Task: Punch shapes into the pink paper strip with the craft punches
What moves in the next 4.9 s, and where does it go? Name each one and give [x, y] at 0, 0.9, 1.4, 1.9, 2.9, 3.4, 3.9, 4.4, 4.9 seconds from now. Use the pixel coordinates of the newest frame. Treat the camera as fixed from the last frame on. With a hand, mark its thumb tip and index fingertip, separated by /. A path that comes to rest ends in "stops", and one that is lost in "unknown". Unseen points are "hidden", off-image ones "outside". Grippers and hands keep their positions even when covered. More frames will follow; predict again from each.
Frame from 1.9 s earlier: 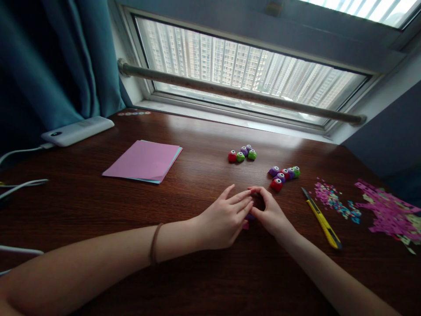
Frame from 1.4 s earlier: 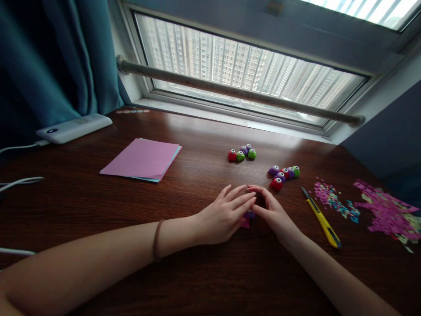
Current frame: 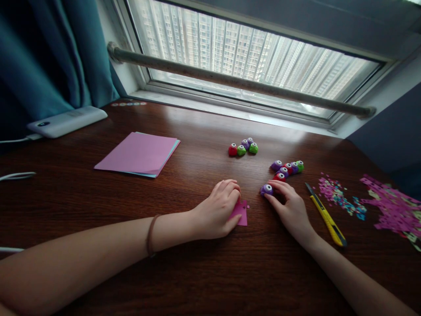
green craft punch: [241, 151] [241, 151] [241, 151] [241, 151] [238, 150] [256, 183] [254, 206] [252, 208] [247, 214]
left hand: [238, 216]/[241, 204] [240, 215]/[240, 199] [239, 215]/[240, 200] [241, 216]/[241, 199] [239, 217]/[240, 201] [239, 209]/[240, 202] [241, 199]/[238, 200] [240, 200]/[237, 201] [240, 203]/[236, 205]
right hand: [266, 193]/[267, 183] [276, 194]/[274, 194] [340, 176]/[341, 177] [270, 200]/[261, 189] [243, 154]/[239, 149] [255, 185]/[256, 178] [257, 213]/[254, 200] [254, 216]/[252, 205] [251, 221]/[248, 211]

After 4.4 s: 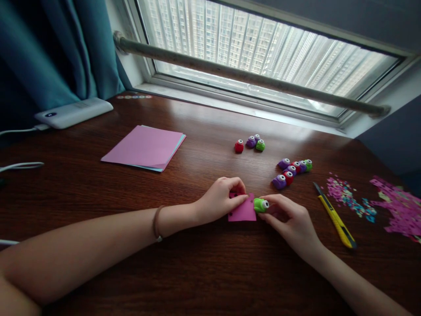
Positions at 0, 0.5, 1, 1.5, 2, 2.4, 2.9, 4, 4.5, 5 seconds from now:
green craft punch: [261, 205] [255, 211] [256, 211] [255, 211] [254, 211] [255, 211] [255, 210] hidden [257, 220] hidden
left hand: [248, 197]/[245, 198] [248, 200]/[243, 202] [245, 218]/[244, 209] [248, 217]/[247, 205] [250, 219]/[248, 204] [251, 220]/[248, 204] [253, 220]/[248, 202] [245, 229]/[265, 207] stops
right hand: [262, 214]/[260, 203] [258, 219]/[256, 209] [261, 219]/[257, 208] [263, 218]/[256, 207] [261, 217]/[255, 207] [261, 217]/[255, 207] [259, 220]/[255, 204] [265, 228]/[261, 232] [269, 230]/[262, 230] [269, 229]/[261, 228]

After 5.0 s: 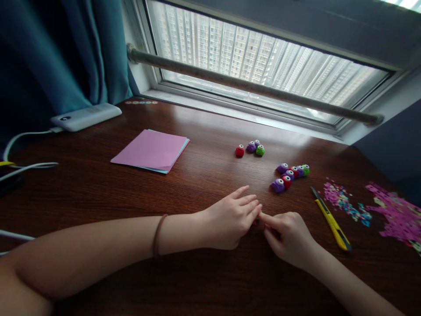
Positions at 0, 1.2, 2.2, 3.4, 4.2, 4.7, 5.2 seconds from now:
small pink paper strip: hidden [249, 214] [249, 213] [244, 208] [249, 205] stops
green craft punch: [260, 151] [260, 151] [260, 151] [260, 151] [263, 202] [265, 207] [262, 208]
left hand: [247, 230]/[263, 209] [246, 222]/[255, 201] [245, 219]/[252, 205] [238, 200]/[241, 203] [248, 213]/[255, 195] stops
right hand: [268, 230]/[261, 229] [271, 201]/[272, 193] [279, 198]/[278, 201] [271, 157]/[272, 147] [272, 207]/[267, 198] [269, 214]/[267, 205] [267, 215]/[265, 207]

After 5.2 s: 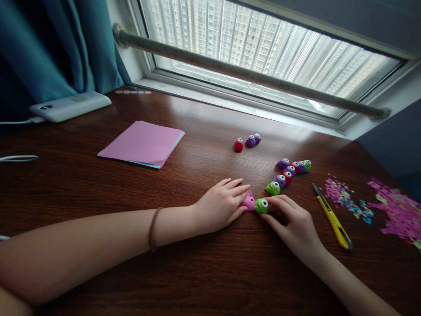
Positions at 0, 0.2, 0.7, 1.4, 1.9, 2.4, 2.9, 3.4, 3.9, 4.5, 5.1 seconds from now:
small pink paper strip: [249, 202] [248, 202] [249, 208] [252, 218] [252, 220] [251, 223] [251, 223] [251, 223] [250, 222] [250, 219] [249, 217]
green craft punch: [261, 205] [260, 207] [261, 204] [258, 204] [258, 204] [259, 209] [260, 210] [260, 210] [258, 206] [300, 182] [302, 184]
left hand: [247, 209]/[253, 192] [248, 211]/[252, 192] [242, 215]/[248, 203] [253, 230]/[248, 210] [254, 226]/[254, 202] [250, 219]/[265, 202] [246, 217]/[265, 203] [244, 218]/[269, 205] [247, 215]/[259, 191] [244, 216]/[251, 204] [244, 216]/[252, 202]
right hand: [266, 213]/[264, 204] [262, 215]/[262, 205] [263, 213]/[265, 205] [263, 211]/[261, 201] [264, 213]/[263, 197] [263, 219]/[259, 204] [265, 218]/[260, 217] [266, 219]/[260, 217] [261, 214]/[258, 195] [298, 187]/[303, 180] [299, 187]/[305, 185]

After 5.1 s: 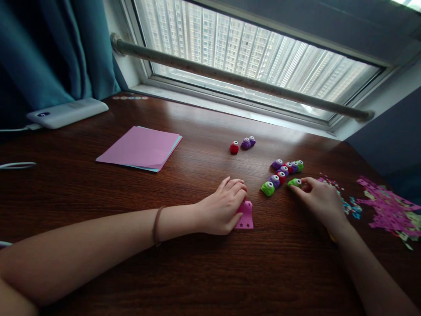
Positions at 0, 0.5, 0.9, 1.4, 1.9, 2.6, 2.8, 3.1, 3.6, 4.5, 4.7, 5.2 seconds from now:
red craft punch: [234, 147] [234, 147] [234, 147] [234, 147] [234, 147] [234, 147] [233, 146] [241, 153] [256, 203] [257, 204] [255, 207] [252, 208]
left hand: [241, 215]/[248, 202] [241, 215]/[247, 201] [240, 215]/[245, 200] [240, 215]/[246, 201] [240, 215]/[245, 202] [239, 216]/[245, 201] [239, 217]/[245, 202] [246, 227]/[245, 201] [246, 224]/[246, 201] stops
right hand: [293, 186]/[298, 185] [271, 198]/[270, 198] [254, 208]/[252, 207] [265, 203]/[264, 206] [363, 179]/[365, 181] [249, 156]/[249, 152] [229, 147]/[235, 141] [238, 155]/[239, 150] [261, 210]/[260, 189] [258, 211]/[260, 193] [256, 214]/[258, 194] [256, 216]/[258, 196]

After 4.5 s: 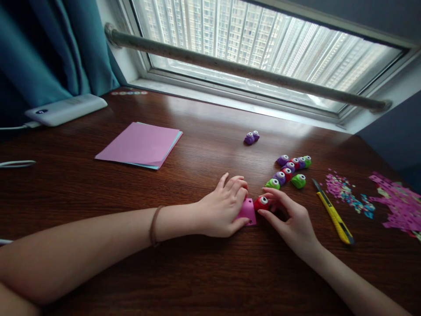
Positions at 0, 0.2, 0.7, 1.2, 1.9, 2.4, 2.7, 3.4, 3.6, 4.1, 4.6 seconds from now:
red craft punch: [261, 203] [259, 206] [256, 208] [255, 205] [254, 207] [253, 207] [254, 206] [254, 206] [254, 206] [255, 209] [257, 207]
left hand: [250, 223]/[247, 200] [250, 223]/[248, 198] [251, 224]/[248, 197] [253, 227]/[249, 197] [252, 223]/[246, 203] [248, 220]/[249, 203] [246, 219]/[253, 204] [250, 218]/[256, 197] [245, 197]/[255, 187] [244, 214]/[261, 207] [243, 211]/[261, 201]
right hand: [262, 210]/[264, 191] [260, 213]/[262, 193] [260, 215]/[262, 195] [262, 212]/[262, 194] [259, 216]/[260, 196] [261, 214]/[260, 197] [262, 213]/[261, 197] [262, 214]/[260, 197] [266, 214]/[262, 199] [268, 214]/[265, 215] [269, 215]/[283, 232]

